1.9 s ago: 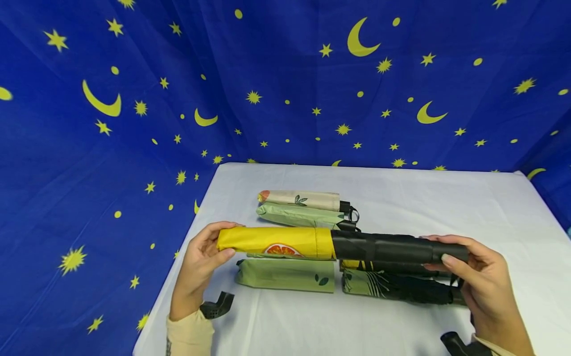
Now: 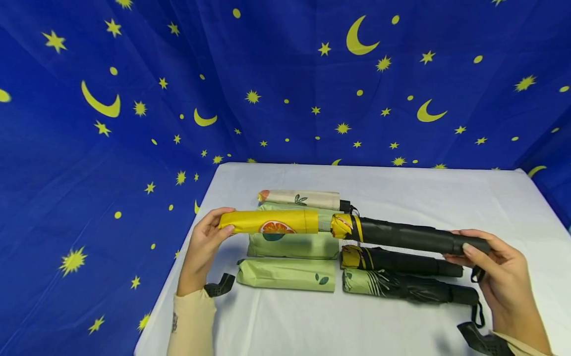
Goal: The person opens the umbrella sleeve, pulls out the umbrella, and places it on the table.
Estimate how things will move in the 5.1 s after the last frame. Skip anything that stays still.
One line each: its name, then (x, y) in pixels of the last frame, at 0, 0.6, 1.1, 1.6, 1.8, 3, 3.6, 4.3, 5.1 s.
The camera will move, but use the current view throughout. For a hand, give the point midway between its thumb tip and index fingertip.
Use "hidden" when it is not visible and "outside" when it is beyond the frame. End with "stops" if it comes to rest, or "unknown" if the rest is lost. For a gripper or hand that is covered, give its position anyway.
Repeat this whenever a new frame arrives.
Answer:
yellow umbrella sleeve with orange print: (269, 222) (291, 222) (292, 225) stops
black and yellow folded umbrella: (409, 236) (401, 236) (396, 235) (395, 242) stops
light green leaf-print umbrella sleeve: (300, 207) (300, 207) (300, 207) (300, 207) (302, 208) (302, 192) (320, 213) (324, 223) (315, 226)
black and green folded umbrella: (348, 222) (348, 222) (348, 222) (348, 222) (348, 219) (366, 194) (398, 212) (402, 222) (395, 223)
left hand: (232, 220) (261, 217) (267, 222) (257, 203) (261, 203) (256, 189) (270, 205) (272, 217) (267, 216)
right hand: (460, 238) (442, 237) (430, 235) (394, 217) (355, 218) (365, 192) (386, 209) (391, 219) (398, 218)

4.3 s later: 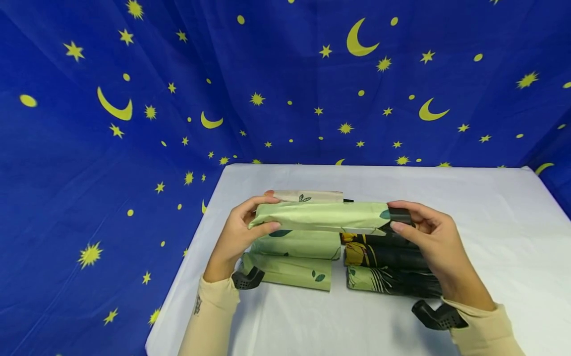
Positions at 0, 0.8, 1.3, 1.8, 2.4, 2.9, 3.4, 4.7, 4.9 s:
light green leaf-print umbrella sleeve: (321, 216) (314, 215) (308, 210) (303, 210) (300, 211) (297, 209) (289, 206) (278, 204) (275, 204)
black and green folded umbrella: (399, 216) (393, 217) (384, 213) (380, 211) (377, 212) (377, 210) (384, 207) (399, 207) (402, 206)
left hand: (275, 213) (270, 213) (263, 205) (255, 203) (249, 205) (246, 202) (241, 202) (229, 202) (228, 202)
right hand: (391, 215) (398, 214) (408, 209) (414, 208) (420, 208) (428, 206) (439, 206) (455, 205) (457, 205)

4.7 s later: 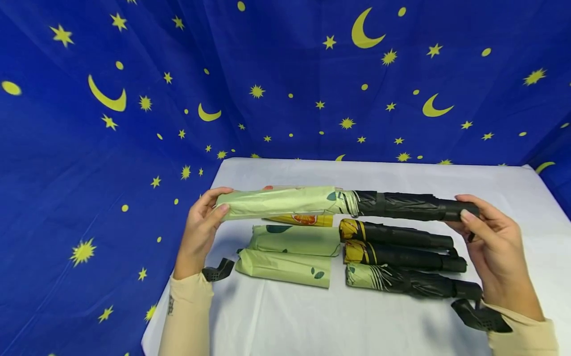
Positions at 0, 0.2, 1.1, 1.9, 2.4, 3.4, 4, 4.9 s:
light green leaf-print umbrella sleeve: (279, 202) (276, 202) (273, 175) (294, 177) stops
black and green folded umbrella: (402, 206) (405, 205) (406, 188) (377, 187) (382, 187) stops
cream peach-print umbrella sleeve: (303, 191) (303, 191) (303, 191) (303, 191) (303, 191) (297, 190) (304, 181) (320, 217)
black and pink folded umbrella: hidden hidden (349, 202) (349, 202) (349, 202) (350, 196) (382, 187) (399, 214)
left hand: (228, 198) (227, 198) (234, 170) (270, 173) (254, 177) (263, 188) (254, 169) (281, 208)
right hand: (459, 205) (461, 205) (456, 186) (419, 186) (403, 178) (345, 196) (377, 181) (396, 212)

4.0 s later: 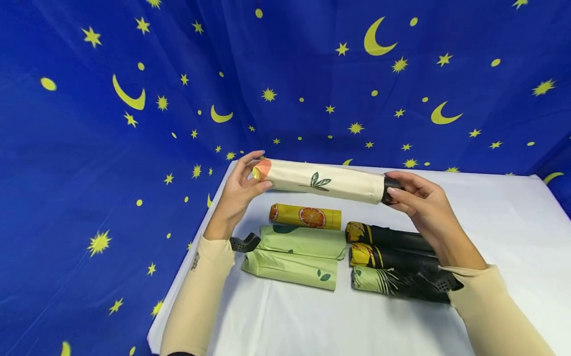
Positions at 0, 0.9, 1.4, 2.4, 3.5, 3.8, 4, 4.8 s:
cream peach-print umbrella sleeve: (319, 180) (329, 212) (325, 212) (321, 208) (308, 205) (310, 206) (307, 206) (299, 204)
black and pink folded umbrella: (391, 191) (406, 218) (402, 217) (397, 216) (387, 213) (389, 212) (389, 212) (396, 212)
left hand: (266, 170) (291, 208) (288, 208) (275, 200) (254, 196) (253, 198) (251, 198) (245, 195)
right hand: (386, 184) (404, 215) (406, 215) (422, 214) (437, 212) (440, 212) (442, 212) (449, 210)

